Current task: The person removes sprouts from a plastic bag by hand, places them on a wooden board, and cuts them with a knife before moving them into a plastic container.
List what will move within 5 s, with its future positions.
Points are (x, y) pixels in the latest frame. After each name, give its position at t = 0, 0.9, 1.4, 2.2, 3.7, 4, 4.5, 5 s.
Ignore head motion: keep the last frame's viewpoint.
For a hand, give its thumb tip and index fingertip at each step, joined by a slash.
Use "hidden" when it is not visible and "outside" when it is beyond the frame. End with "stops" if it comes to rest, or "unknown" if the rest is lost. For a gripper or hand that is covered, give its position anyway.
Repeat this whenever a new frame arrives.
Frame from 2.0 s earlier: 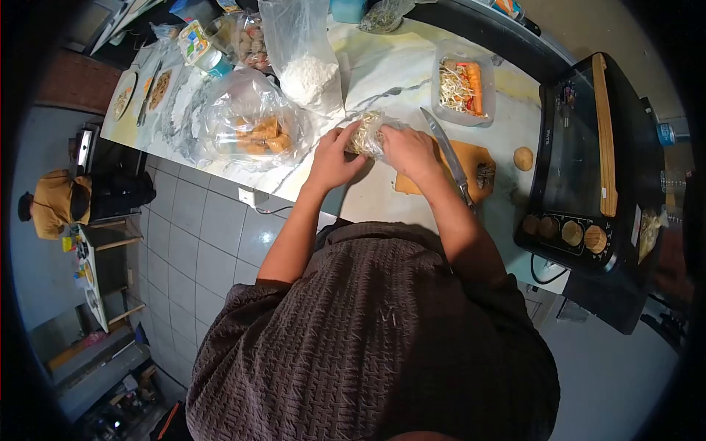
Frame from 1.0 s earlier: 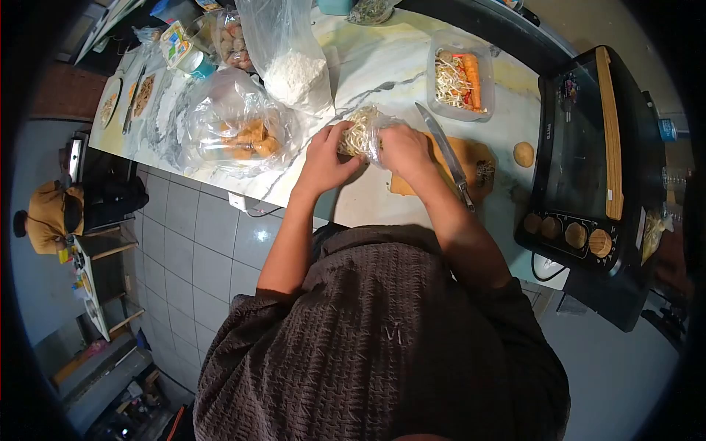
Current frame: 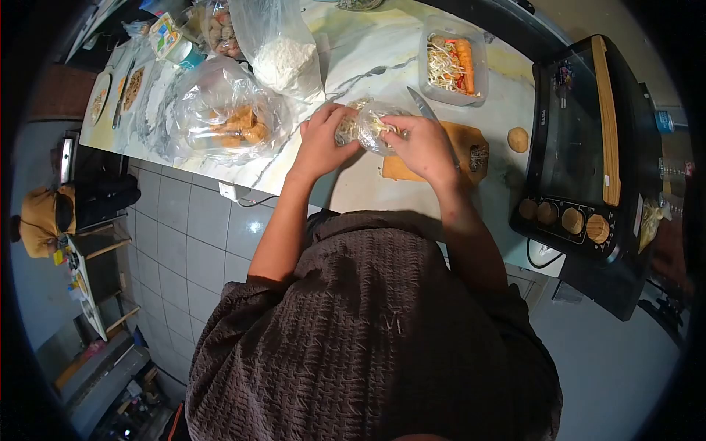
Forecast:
clear plastic bag of bean sprouts: (366, 126) (354, 119) stops
steel kitchen knife: (425, 108) (425, 108) (425, 108) (433, 117) (448, 138) (464, 155) (482, 172) (517, 199)
handful of bean sprouts: (381, 128) (415, 135) (397, 142) (407, 151) stops
left hand: (358, 141)/(355, 110) (325, 126)/(320, 123) (317, 126)/(310, 124) (332, 147)/(314, 111) (373, 141)/(367, 121) (415, 164)/(415, 150) (427, 164)/(425, 154) (429, 145)/(423, 143)
right hand: (384, 131)/(382, 117) (417, 137)/(413, 124) (407, 150)/(410, 125) (426, 119)/(432, 109) (431, 160)/(436, 157) (469, 194)/(486, 201) (460, 202)/(473, 192) (484, 216)/(488, 207)

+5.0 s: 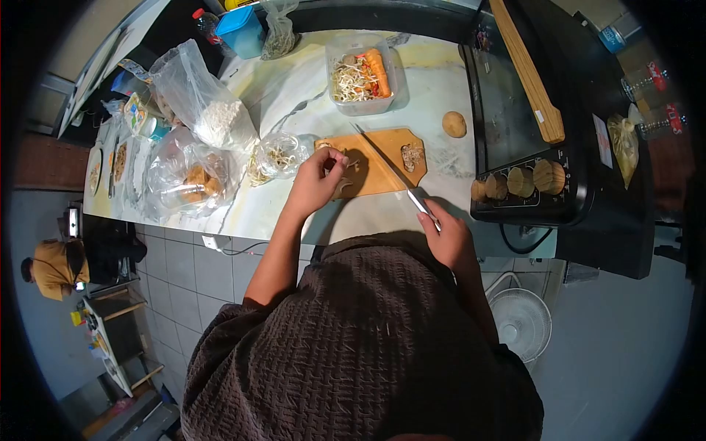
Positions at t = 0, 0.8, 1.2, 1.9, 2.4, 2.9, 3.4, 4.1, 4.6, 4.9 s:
steel kitchen knife: (397, 174) (402, 182) (399, 187) (399, 185) (404, 191) (435, 195) (434, 188) (424, 189) (409, 193) (409, 193)
single bean sprout: (343, 162) (368, 152) (368, 150) (365, 152) (365, 155) hidden hidden hidden hidden hidden
left hand: (344, 158)/(341, 159) (367, 146)/(363, 151) (366, 143)/(360, 149) (364, 145)/(358, 148) (363, 146)/(357, 144) (357, 124)/(351, 111) (360, 153)/(356, 147) (376, 143)/(375, 145) (367, 151)/(362, 151) (365, 152)/(361, 150)
right hand: (422, 211)/(427, 201) (424, 216)/(428, 214) (420, 219)/(427, 219) (420, 220)/(426, 211) (425, 227)/(430, 212) (449, 237)/(455, 224) (451, 228)/(456, 214) (441, 227)/(448, 214) (430, 231)/(436, 216) (431, 232)/(436, 216)

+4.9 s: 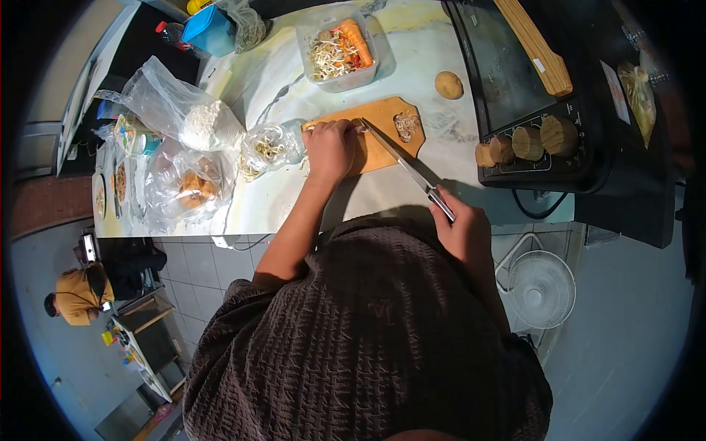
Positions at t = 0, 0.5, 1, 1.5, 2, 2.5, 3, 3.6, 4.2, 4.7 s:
steel kitchen knife: (406, 166) (406, 164) (442, 168) (424, 166) (420, 163) (413, 165) (411, 160) (445, 155) (432, 153) (414, 160)
left hand: (355, 129)/(351, 127) (355, 126)/(350, 125) (326, 81)/(314, 84) (332, 117)/(323, 116) (350, 114)/(348, 114) (354, 126)/(348, 123) (354, 124)/(351, 123) (336, 126)/(329, 124) (326, 120)/(316, 122) (358, 118)/(353, 120)
right hand: (435, 205)/(439, 188) (435, 204)/(437, 185) (467, 212)/(474, 193) (452, 207)/(455, 190) (449, 204)/(454, 185) (436, 204)/(443, 185) (435, 202)/(439, 179) (468, 202)/(473, 183) (459, 197)/(464, 175) (440, 200)/(444, 181)

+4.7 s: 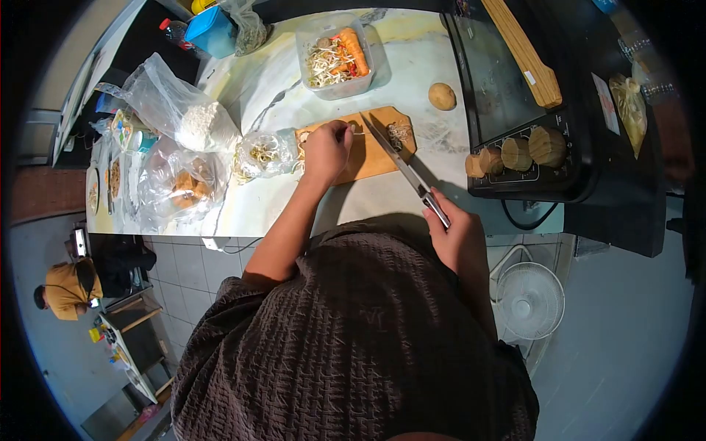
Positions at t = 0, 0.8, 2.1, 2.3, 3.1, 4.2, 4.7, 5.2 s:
steel kitchen knife: (405, 169) (399, 172) (419, 171) (422, 169) (403, 176) (413, 168) stops
left hand: (351, 126)/(346, 127) (353, 139)/(348, 135) (330, 130)/(323, 125) (343, 115)/(339, 118) (359, 135)/(351, 133) (323, 132)/(311, 125) (322, 121)/(314, 124) (358, 132)/(360, 130)
right hand: (429, 208)/(434, 190) (422, 210)/(427, 189) (443, 213)/(450, 193) (443, 210)/(450, 190) (427, 213)/(433, 194) (435, 209)/(442, 189) stops

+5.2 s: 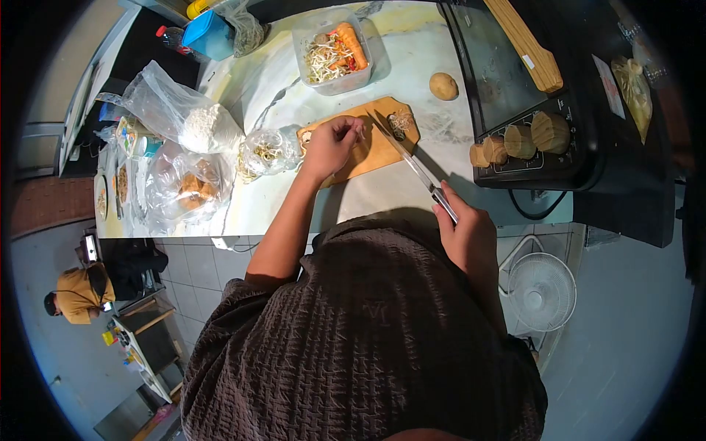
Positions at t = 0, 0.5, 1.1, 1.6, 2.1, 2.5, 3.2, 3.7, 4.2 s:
steel kitchen knife: (414, 164) (409, 166) (402, 171) (400, 166) (435, 168) (420, 167) stops
left hand: (359, 126)/(361, 124) (352, 130)/(355, 124) (349, 133)/(347, 127) (348, 131)/(348, 128) (323, 80)/(309, 70) (300, 139)/(307, 132) (293, 129)/(294, 122) (314, 117)/(318, 111) (348, 119)/(351, 105)
right hand: (438, 206)/(444, 183) (436, 205)/(441, 184) (429, 209)/(435, 188) (430, 206)/(432, 182) (459, 210)/(469, 188) (447, 208)/(453, 187) stops

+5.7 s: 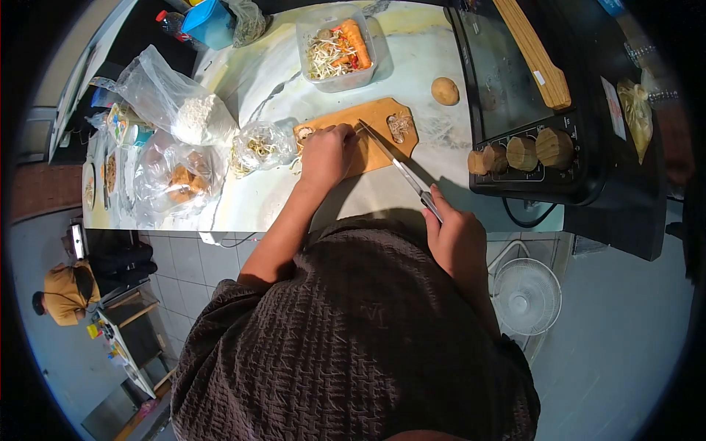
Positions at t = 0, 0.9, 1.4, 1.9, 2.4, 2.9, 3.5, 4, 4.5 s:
steel kitchen knife: (402, 170) (399, 168) (408, 168) (428, 165) (424, 164) (410, 167) (403, 173) (413, 169) (429, 161)
left hand: (355, 136)/(349, 133) (363, 139)/(354, 135) (350, 115)/(343, 113) (315, 129)/(304, 127) (322, 115)/(315, 115) (357, 126)/(354, 123) (355, 132)/(356, 130) (347, 116)/(348, 111) (339, 134)/(336, 126)
right hand: (428, 210)/(434, 189) (425, 209)/(430, 188) (429, 209)/(439, 188) (450, 211)/(459, 191) (447, 209)/(456, 189) (438, 212)/(446, 190) (427, 212)/(435, 190) (434, 214)/(443, 190) (449, 204)/(458, 183)

